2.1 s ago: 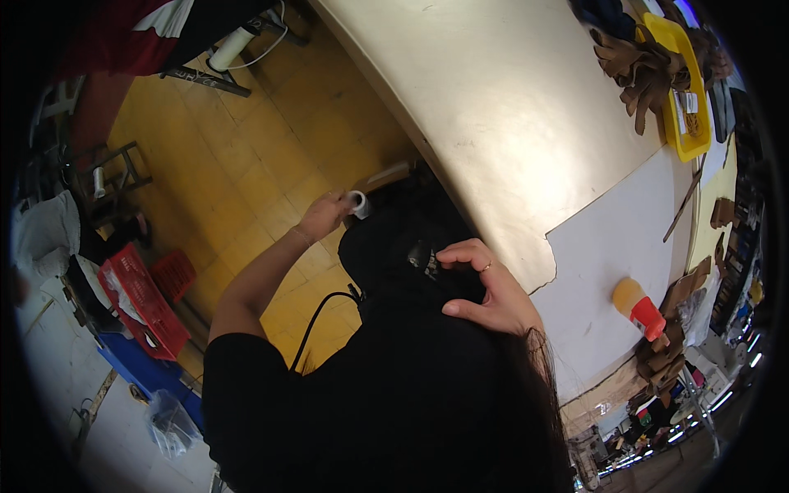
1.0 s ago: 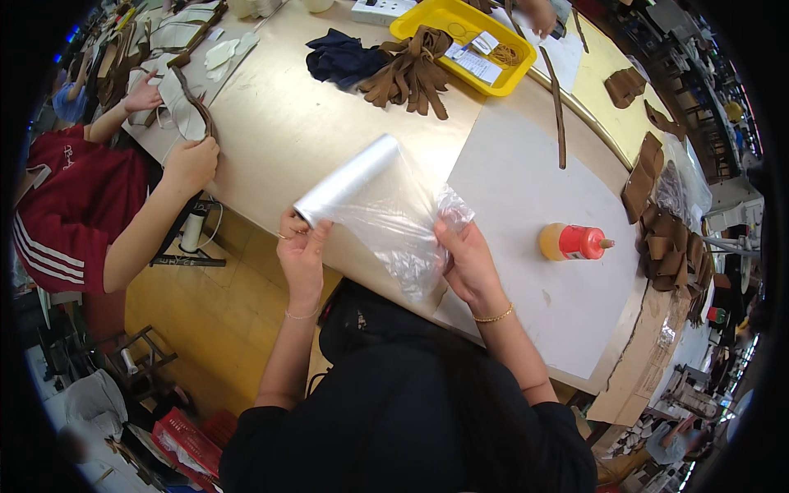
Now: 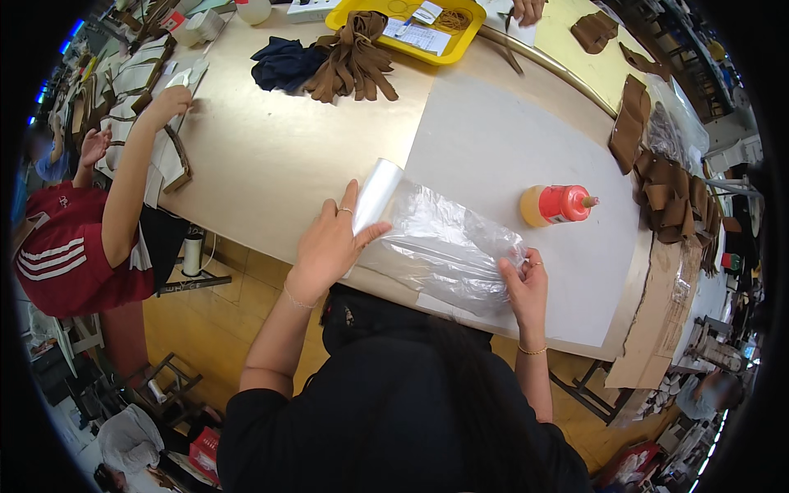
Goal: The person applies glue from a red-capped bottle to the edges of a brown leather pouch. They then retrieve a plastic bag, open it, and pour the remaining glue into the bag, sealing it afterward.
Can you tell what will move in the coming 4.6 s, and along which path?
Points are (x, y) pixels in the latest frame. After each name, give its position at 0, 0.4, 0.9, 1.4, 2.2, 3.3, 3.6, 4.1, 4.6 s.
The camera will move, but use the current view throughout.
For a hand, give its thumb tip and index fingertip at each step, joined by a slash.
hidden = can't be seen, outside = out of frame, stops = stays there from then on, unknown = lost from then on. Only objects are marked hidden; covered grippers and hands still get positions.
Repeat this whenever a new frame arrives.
roll of plastic bags: (370, 207) (368, 222) (379, 245) (382, 263) (286, 308) (354, 320) stops
clear plastic bag: (450, 246) (457, 254) (471, 264) (468, 260) (545, 263) (595, 248) (579, 249) (573, 256) (570, 260)
left hand: (386, 227)/(348, 187) (399, 182)/(374, 159) (400, 184)/(403, 186) (379, 198)/(392, 196) (271, 301)/(259, 301) (354, 320)/(351, 331) (348, 313)/(346, 326) (353, 311)/(349, 318) (351, 302)/(353, 307)
right hand: (503, 260)/(509, 255) (522, 266)/(520, 278) (554, 262)/(548, 273) (541, 243)/(537, 255) (586, 245)/(592, 252) (615, 255)/(620, 254) (599, 249)/(608, 251) (597, 252)/(602, 255) (593, 254)/(596, 261)

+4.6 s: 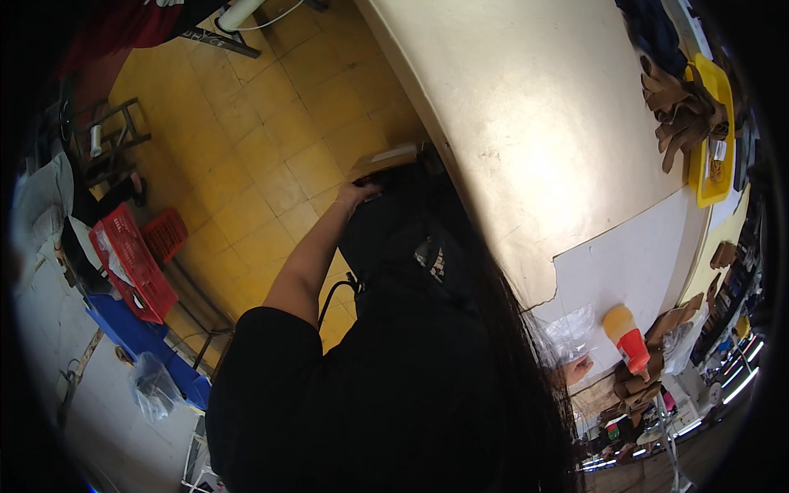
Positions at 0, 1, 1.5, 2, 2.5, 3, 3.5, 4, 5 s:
clear plastic bag: (571, 334) (570, 334) (568, 334) (575, 336) (574, 336) (561, 341) (543, 333) (576, 339) (576, 339)
glue bottle with red label: (625, 335) (625, 335) (625, 335) (625, 335) (625, 335) (625, 335) (625, 335) (625, 335) (617, 367)
red nozzle cap: (639, 362) (639, 362) (639, 362) (639, 362) (639, 362) (639, 362) (639, 362) (639, 362) (628, 411)
left hand: (377, 182)/(371, 185) (358, 184)/(364, 188) (368, 197)/(361, 191) (371, 200)/(375, 196) (370, 204)/(366, 202) (378, 202)/(378, 198) (360, 185)/(362, 188) (558, 293)/(559, 272) (593, 351)/(618, 334)
right hand: (587, 351)/(581, 353) (587, 351)/(583, 353) (587, 351)/(585, 351) (588, 353)/(586, 354) (588, 354)/(587, 355) (585, 355)/(584, 355) (581, 351)/(572, 353) (617, 352)/(625, 358) (623, 389)/(633, 387)

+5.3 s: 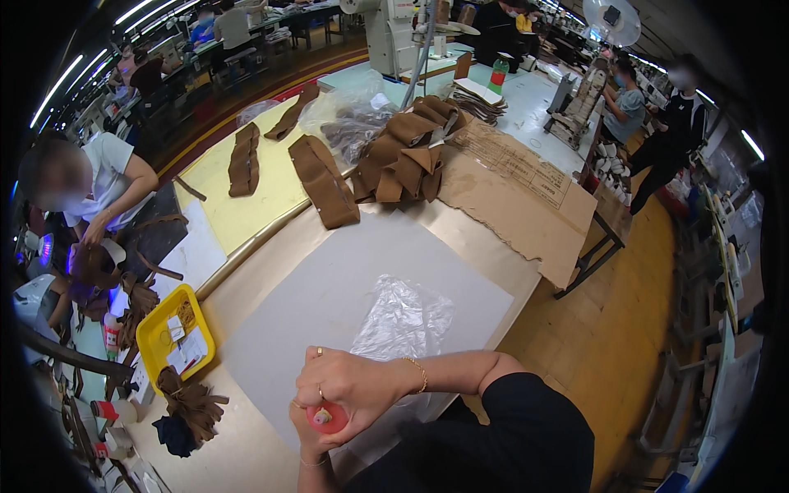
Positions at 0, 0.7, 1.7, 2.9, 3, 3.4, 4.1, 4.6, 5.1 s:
glue bottle with red label: (325, 422) (330, 437) (325, 409) (324, 414) (335, 429) (324, 403) (296, 370) (283, 368) (270, 363)
red nozzle cap: (325, 417) (324, 428) (314, 380) (319, 399) (324, 408) (297, 386) (294, 330) (309, 341) (343, 290)
left hand: (357, 412)/(329, 381) (327, 439)/(355, 384) (344, 413)/(339, 372) (353, 414)/(323, 385) (355, 435)/(339, 392) (343, 412)/(317, 369) (325, 366)/(281, 357) (312, 359)/(266, 358) (292, 358)/(251, 359)
right hand: (328, 439)/(326, 407) (338, 457)/(320, 421) (318, 412)/(314, 377) (320, 427)/(311, 395) (331, 434)/(312, 409) (309, 393)/(278, 347) (302, 312)/(299, 284) (309, 327)/(317, 290) (333, 292)/(334, 240)

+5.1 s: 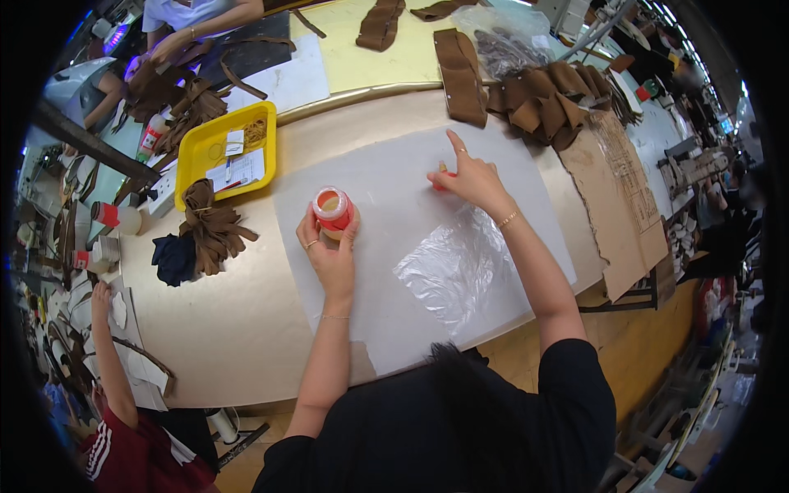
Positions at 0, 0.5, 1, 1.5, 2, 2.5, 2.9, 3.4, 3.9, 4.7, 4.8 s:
clear plastic bag: (456, 265) (456, 265) (475, 261) (398, 297) (390, 310) (387, 309) (371, 296) (351, 285) (375, 291) (382, 316) (381, 307)
left hand: (357, 221)/(309, 203) (384, 295)/(370, 269) (409, 296)/(402, 269) (367, 279)/(367, 276) (374, 291)/(363, 297) (345, 284)/(343, 277) (359, 285)/(356, 271) (321, 247)/(341, 234) (377, 286)/(372, 271) (366, 308)/(371, 313) (356, 298)/(365, 302)
right hand: (430, 177)/(454, 131) (512, 200)/(529, 181) (499, 226)/(504, 221) (380, 306)/(390, 289) (389, 299)/(394, 295) (368, 302)/(371, 293) (385, 286)/(386, 274) (408, 304)/(405, 295) (410, 304)/(410, 294) (408, 263)/(411, 254) (408, 264)/(408, 256)

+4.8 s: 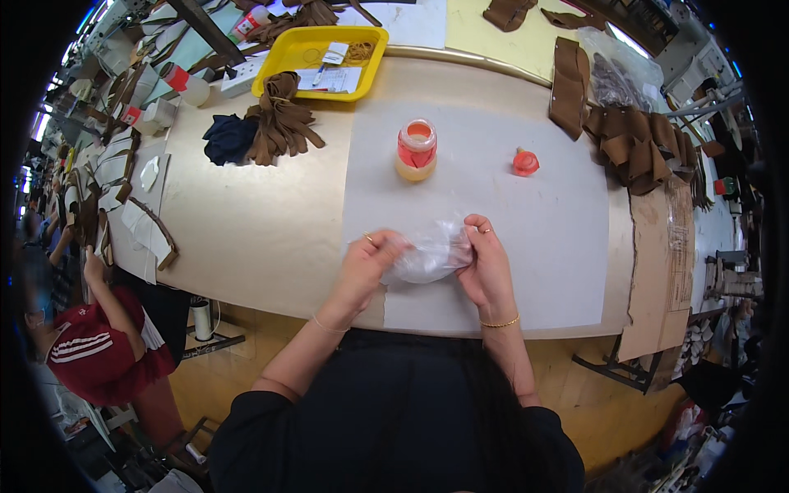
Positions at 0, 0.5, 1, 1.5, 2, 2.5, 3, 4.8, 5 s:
clear plastic bag: (430, 251) (433, 241) (427, 235) (402, 240) (422, 240) (431, 243) (424, 253) (488, 189) (489, 186)
glue bottle with red label: (415, 152) (415, 152) (415, 152) (415, 152) (415, 152) (415, 152) (415, 152) (540, 141) (545, 134)
left hand: (400, 239)/(407, 247) (417, 242)/(406, 214) (389, 236)/(385, 210) (400, 243)/(395, 198) (391, 262)/(398, 222) (401, 257)/(412, 214) (395, 254)/(402, 236) (472, 217)/(459, 159) (471, 214)/(457, 154)
right hand: (464, 228)/(465, 222) (458, 214)/(457, 216) (452, 229)/(458, 220) (413, 263)/(420, 244) (457, 229)/(469, 207) (435, 277)/(428, 237) (419, 185)/(448, 122) (571, 139)/(546, 116) (576, 136)/(552, 111)

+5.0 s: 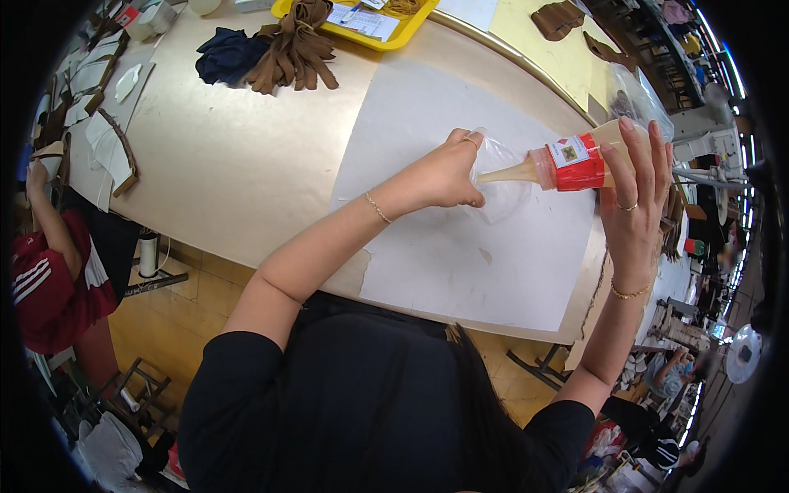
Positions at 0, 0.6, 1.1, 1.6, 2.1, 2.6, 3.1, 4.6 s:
clear plastic bag: (501, 181) (500, 186) (494, 184) (495, 185) (492, 183) (491, 183) (490, 182) (470, 185)
glue bottle with red label: (589, 160) (634, 171) (627, 169) (627, 168) (625, 166) (623, 166) (620, 166) (556, 169)
left hand: (477, 203)/(476, 140) (475, 203)/(477, 137) (471, 202)/(470, 139) (470, 198)/(475, 138) (468, 196)/(477, 138) (466, 198)/(478, 138) (466, 195)/(477, 138) (457, 197)/(468, 139)
right hand: (605, 168)/(603, 144) (634, 174)/(646, 159) stops

